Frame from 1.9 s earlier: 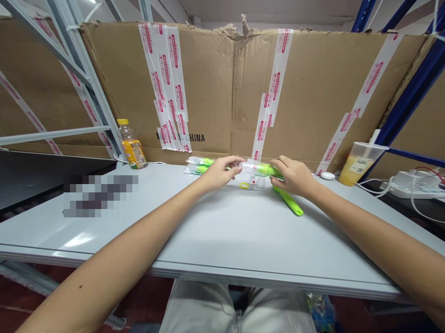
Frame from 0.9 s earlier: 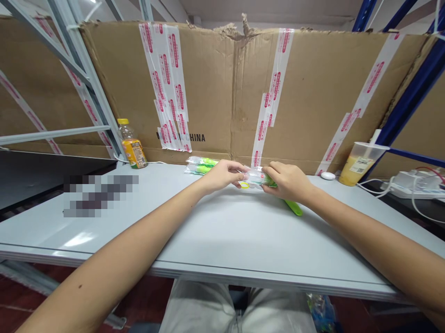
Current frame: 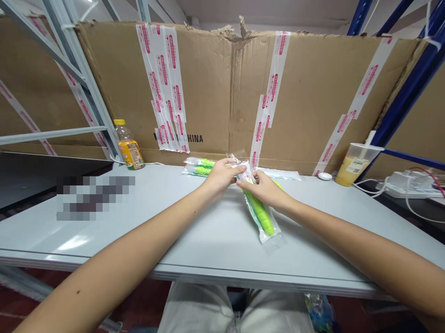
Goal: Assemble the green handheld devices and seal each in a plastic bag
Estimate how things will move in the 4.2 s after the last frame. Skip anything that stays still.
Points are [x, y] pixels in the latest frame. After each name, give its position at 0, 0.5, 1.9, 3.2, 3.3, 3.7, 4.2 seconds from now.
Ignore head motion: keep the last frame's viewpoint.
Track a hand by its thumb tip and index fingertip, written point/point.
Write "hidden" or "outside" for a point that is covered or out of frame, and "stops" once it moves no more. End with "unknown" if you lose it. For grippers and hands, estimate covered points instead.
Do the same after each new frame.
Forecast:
green handheld device in clear plastic bag: [258, 209] [258, 214] [260, 223] [258, 215] [259, 215] [263, 224] [262, 223]
left hand: [250, 167]/[243, 163] [254, 172]/[251, 167] [257, 178]/[252, 177] [253, 172]/[250, 174] [252, 172]/[249, 174] [258, 177]/[254, 178] [258, 177]/[254, 178]
right hand: [238, 181]/[248, 181] [256, 172]/[259, 176] [257, 176]/[261, 180] [254, 179]/[252, 176] [254, 180]/[253, 176] [257, 173]/[261, 180] [257, 171]/[260, 180]

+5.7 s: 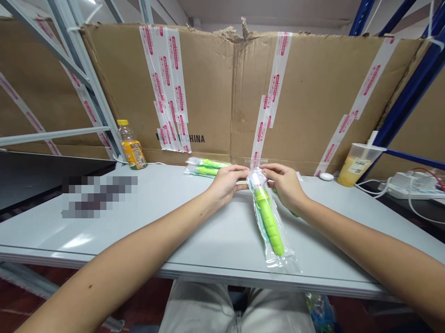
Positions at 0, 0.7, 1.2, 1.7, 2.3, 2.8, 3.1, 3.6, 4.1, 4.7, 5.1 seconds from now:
left hand: [250, 173]/[249, 171] [250, 174]/[251, 172] [247, 174]/[251, 177] [260, 172]/[251, 181] [257, 169]/[249, 177] [257, 168]/[247, 176] [258, 170]/[248, 178] [259, 170]/[245, 177] [258, 169]/[245, 177] stops
right hand: [261, 172]/[260, 169] [265, 175]/[270, 174] [265, 170]/[271, 174] [262, 171]/[269, 171] [264, 172]/[266, 181] [261, 177]/[263, 180] [262, 173]/[261, 182] [264, 173]/[271, 181] [266, 168]/[267, 181] [261, 179]/[262, 178] [261, 177]/[261, 169]

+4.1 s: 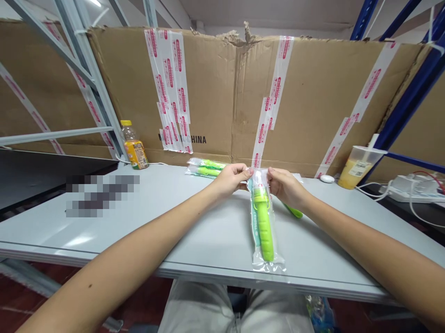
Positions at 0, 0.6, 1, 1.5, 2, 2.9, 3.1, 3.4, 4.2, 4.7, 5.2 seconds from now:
green handheld device in clear plastic bag: [264, 220] [260, 217] [264, 215] [262, 216] [236, 213] [251, 217] [254, 217] [255, 217] [259, 219] [257, 222] [261, 225]
left hand: [259, 170]/[246, 179] [257, 168]/[245, 177] [256, 169]/[245, 177] [256, 169]/[244, 177] [250, 169]/[246, 172] [255, 171]/[242, 178] [256, 170]/[242, 178] [257, 170]/[243, 178] [259, 170]/[245, 179] stops
right hand: [266, 170]/[267, 183] [262, 181]/[263, 179] [262, 179]/[262, 170] [267, 183]/[268, 175] [268, 184]/[254, 173] [267, 175]/[262, 182] [262, 174]/[262, 180] [261, 175]/[266, 181] [263, 174]/[271, 172] [265, 173]/[267, 170] [265, 178]/[269, 191]

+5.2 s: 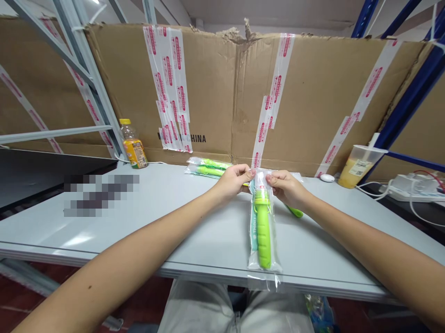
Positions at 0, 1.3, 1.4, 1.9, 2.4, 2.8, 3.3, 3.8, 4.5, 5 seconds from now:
green handheld device in clear plastic bag: [263, 225] [201, 171] [203, 172] [209, 176] stops
green device handle: [294, 210] [294, 210] [294, 210] [294, 210] [294, 210] [294, 210] [297, 188] [276, 197] [269, 190] [276, 187]
small yellow-green ring: [245, 186] [245, 186] [245, 186] [245, 186] [245, 186] [245, 186] [247, 186] [253, 185] [248, 179] [254, 172]
left hand: [261, 171]/[248, 179] [189, 159]/[188, 157] [187, 164]/[185, 160] [193, 169]/[186, 168] [208, 181]/[211, 174] [237, 189]/[240, 186] [243, 185]/[244, 189] [256, 182]/[247, 189] [246, 176]/[240, 183] [252, 176]/[247, 182]
right hand: [266, 177]/[270, 190] [269, 163]/[271, 176] [271, 162]/[273, 174] [274, 164]/[278, 175] [276, 166]/[278, 177] [271, 186]/[283, 183] [276, 190]/[279, 183] [257, 204]/[253, 187] [255, 187]/[250, 182] [256, 177]/[254, 170]

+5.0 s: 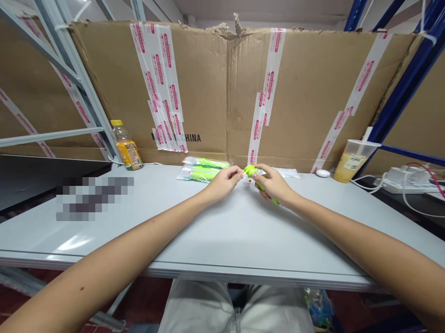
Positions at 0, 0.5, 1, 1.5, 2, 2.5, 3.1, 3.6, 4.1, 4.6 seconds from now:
green device handle: [263, 185] [261, 186] [260, 191] [260, 187] [258, 188] [258, 190] [263, 192] stops
small yellow-green ring: [248, 170] [248, 169] [246, 184] [247, 180] [246, 180] [246, 181] [248, 177] [248, 180] [249, 180] [251, 177]
left hand: [247, 174]/[243, 180] [250, 174]/[246, 179] [248, 181]/[249, 185] [239, 177]/[238, 177] [252, 189]/[253, 180] [247, 190]/[251, 183] [254, 187]/[243, 179] [248, 188]/[245, 186] [246, 187]/[244, 187] [246, 181]/[247, 181]
right hand: [251, 175]/[250, 168] [250, 174]/[254, 165] [249, 192]/[245, 176] [251, 187]/[250, 178] [251, 187]/[253, 183] [252, 184]/[254, 185] [253, 177]/[256, 184] [252, 180]/[254, 185] [252, 182]/[253, 186] [254, 177]/[256, 183]

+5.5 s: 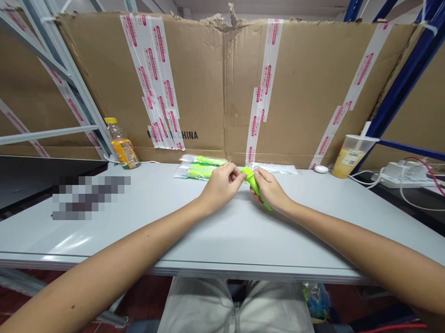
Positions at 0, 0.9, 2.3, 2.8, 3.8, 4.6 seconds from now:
green device handle: [258, 189] [256, 190] [254, 187] [259, 189] [279, 180] [269, 190]
small yellow-green ring: [246, 172] [243, 181] [241, 175] [244, 173] [268, 165] [256, 186]
left hand: [245, 176]/[240, 180] [246, 181]/[247, 179] [246, 177]/[248, 173] [245, 181]/[251, 166] [246, 179]/[255, 169] [249, 187]/[243, 182]
right hand: [251, 170]/[255, 180] [250, 180]/[253, 188] [249, 178]/[250, 190] [252, 178]/[246, 187] [268, 165]/[263, 176] [254, 193]/[254, 186]

